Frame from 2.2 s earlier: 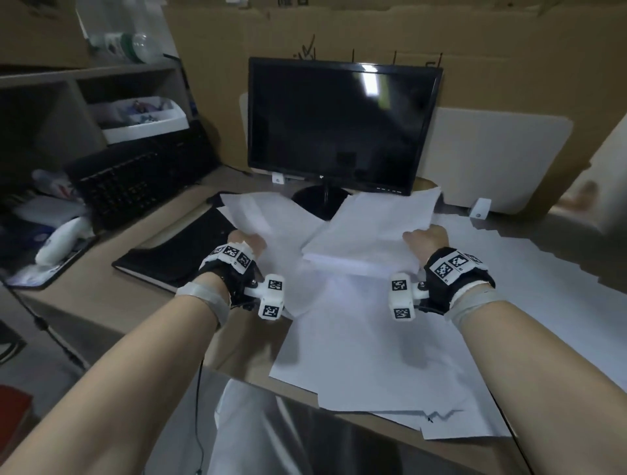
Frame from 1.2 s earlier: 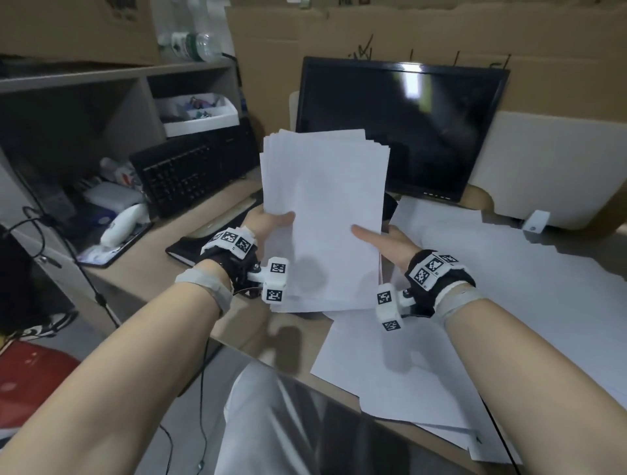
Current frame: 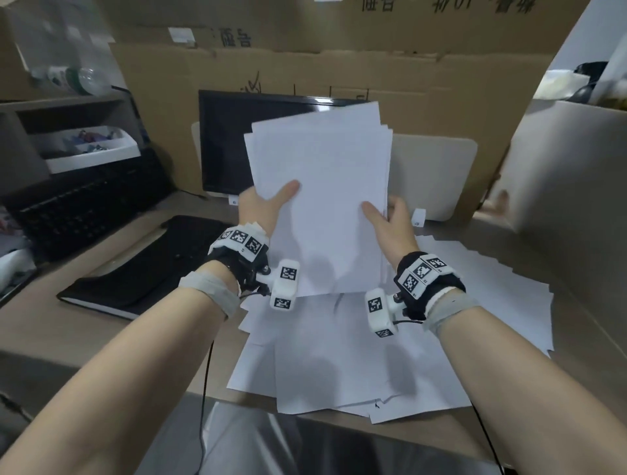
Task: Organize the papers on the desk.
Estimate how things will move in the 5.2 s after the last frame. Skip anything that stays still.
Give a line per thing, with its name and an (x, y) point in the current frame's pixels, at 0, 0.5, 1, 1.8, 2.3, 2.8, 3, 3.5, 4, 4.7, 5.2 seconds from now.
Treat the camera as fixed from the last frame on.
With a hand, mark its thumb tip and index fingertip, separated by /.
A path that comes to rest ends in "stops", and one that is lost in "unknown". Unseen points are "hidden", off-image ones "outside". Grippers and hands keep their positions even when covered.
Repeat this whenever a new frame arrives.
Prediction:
stack of white paper sheets: (323, 201) (322, 208) (326, 188) (442, 273) (443, 274) (447, 280) (438, 279) (455, 279) (351, 285) (325, 276) (342, 306)
left hand: (298, 183)/(288, 184) (305, 206)/(290, 201) (308, 207)/(300, 214) (364, 262)/(348, 270) (394, 270)/(388, 273) (380, 265)/(382, 275) (377, 285)/(377, 284) (389, 283)/(391, 287) (325, 317)/(330, 317) (313, 309)/(318, 304) (290, 318)/(298, 316)
right hand: (367, 203)/(376, 202) (345, 219)/(354, 206) (355, 219)/(359, 211) (480, 281)/(477, 282) (485, 298)/(480, 302) (490, 298)/(486, 301) (456, 308)/(450, 305) (469, 305)/(465, 301) (385, 309)/(378, 306) (357, 300)/(358, 308) (394, 344)/(385, 339)

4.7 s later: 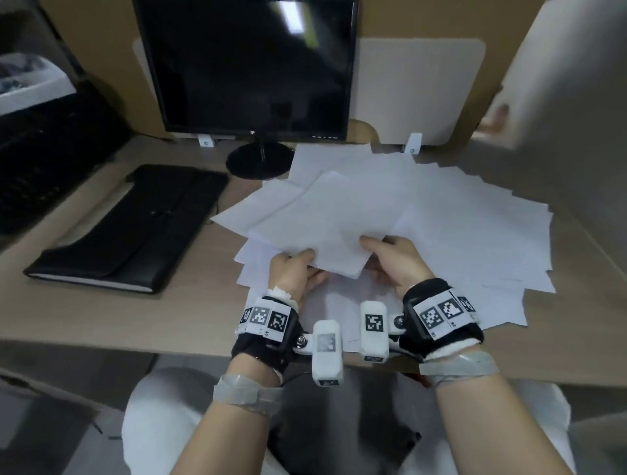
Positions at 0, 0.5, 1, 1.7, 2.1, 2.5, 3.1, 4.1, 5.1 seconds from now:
stack of white paper sheets: (323, 220) (346, 251) (359, 239) (334, 235) (323, 253) (318, 262) (305, 254) (277, 226) (348, 229)
left hand: (314, 256)/(318, 251) (291, 269)/(298, 265) (275, 270)/(277, 269) (258, 278)/(263, 281) (262, 272)/(272, 274) (283, 279)/(291, 279) (285, 291)/(280, 285) (263, 268)/(261, 259) (330, 261)/(329, 256)
right hand: (359, 242)/(360, 250) (402, 284)/(392, 279) (421, 261)/(413, 251) (396, 254)/(386, 246) (381, 260)/(368, 252) (375, 263)/(380, 269) (364, 281)/(354, 276) (393, 269)/(446, 249) (429, 280)/(467, 256)

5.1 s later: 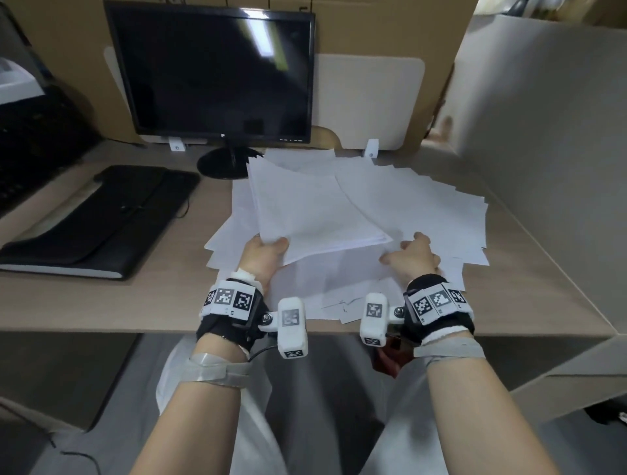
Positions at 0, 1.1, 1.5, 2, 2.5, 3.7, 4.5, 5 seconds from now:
stack of white paper sheets: (309, 211) (361, 214) (365, 213) (332, 219) (304, 234) (281, 223) (287, 225) (303, 229)
left hand: (294, 239)/(292, 236) (332, 223)/(328, 221) (336, 224)/(335, 224) (297, 234)/(299, 229) (279, 259)/(279, 257) (264, 250)/(258, 249) (285, 238)/(274, 248) (281, 249)/(273, 250)
right hand: (384, 259)/(416, 237) (395, 241)/(413, 233) (395, 242)/(411, 234) (393, 239)/(408, 233) (400, 259)/(407, 260) (393, 247)/(394, 242) (306, 250)/(312, 260) (410, 249)/(409, 248)

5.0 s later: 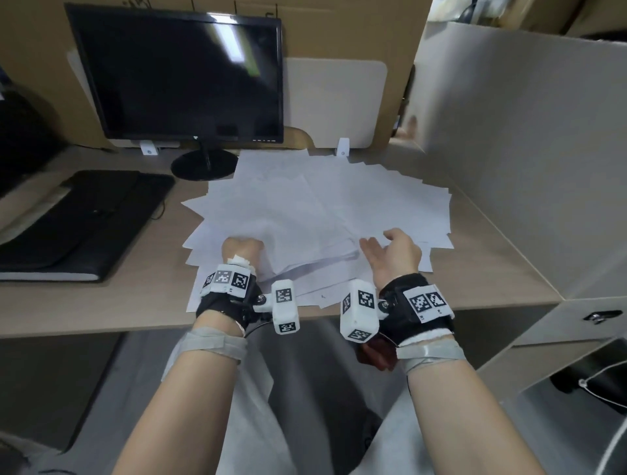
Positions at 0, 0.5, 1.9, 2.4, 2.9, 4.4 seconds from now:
stack of white paper sheets: (279, 223) (275, 223) (259, 218) (250, 229) (263, 214) (275, 219)
few white paper sheets: hidden (393, 202) (373, 157) (303, 157) hidden hidden
left hand: (259, 244)/(251, 244) (260, 242)/(252, 242) (255, 243)/(251, 235) (256, 239)/(247, 243) (259, 222)/(253, 233) (251, 231)/(242, 233)
right hand: (380, 235)/(379, 235) (370, 221)/(373, 227) (340, 177)/(337, 179) (307, 163)/(305, 155) (286, 227)/(287, 231) (327, 214)/(330, 212)

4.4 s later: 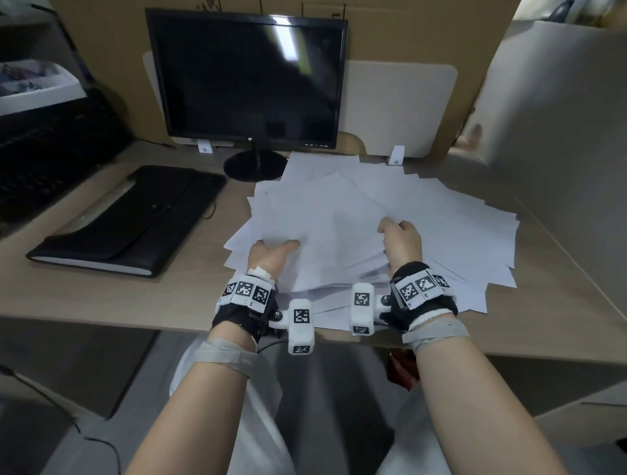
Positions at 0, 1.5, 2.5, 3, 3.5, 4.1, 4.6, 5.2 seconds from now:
stack of white paper sheets: (323, 230) (314, 233) (327, 160) (328, 152) (332, 178) (303, 221) (266, 257) (251, 260)
left hand: (299, 241)/(288, 241) (294, 262)/(291, 260) (295, 232)/(287, 210) (305, 187)/(272, 163) (310, 194)/(291, 178) (278, 232)/(275, 231) (237, 289)/(235, 301) (213, 320)/(209, 337)
right hand: (380, 230)/(381, 227) (369, 254)/(374, 258) (375, 223)/(372, 206) (372, 183)/(390, 168) (369, 200)/(374, 192) (348, 233)/(342, 232) (324, 257)/(323, 249) (309, 271)/(305, 251)

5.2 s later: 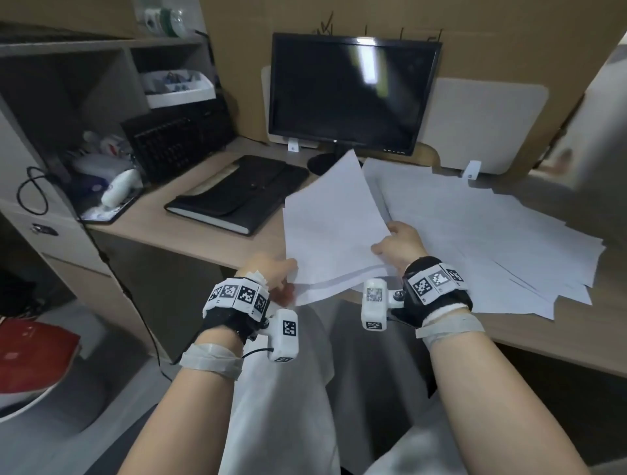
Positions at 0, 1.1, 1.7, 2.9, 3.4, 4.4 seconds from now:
stack of white paper sheets: (331, 230) (368, 167) (393, 184) (381, 207) (385, 209) (389, 214)
fanned white paper sheets: hidden (520, 234) (520, 234) (509, 236) (510, 239) (506, 242)
left hand: (296, 270)/(290, 284) (342, 172)/(331, 168) (374, 219)/(367, 225) (370, 239)/(368, 245) (373, 240)/(369, 247) (374, 242)/(375, 245)
right hand: (377, 250)/(376, 234) (398, 182)/(402, 175) (432, 209)/(429, 207) (495, 262)/(495, 273) (487, 262)/(489, 273) (531, 263)/(561, 268)

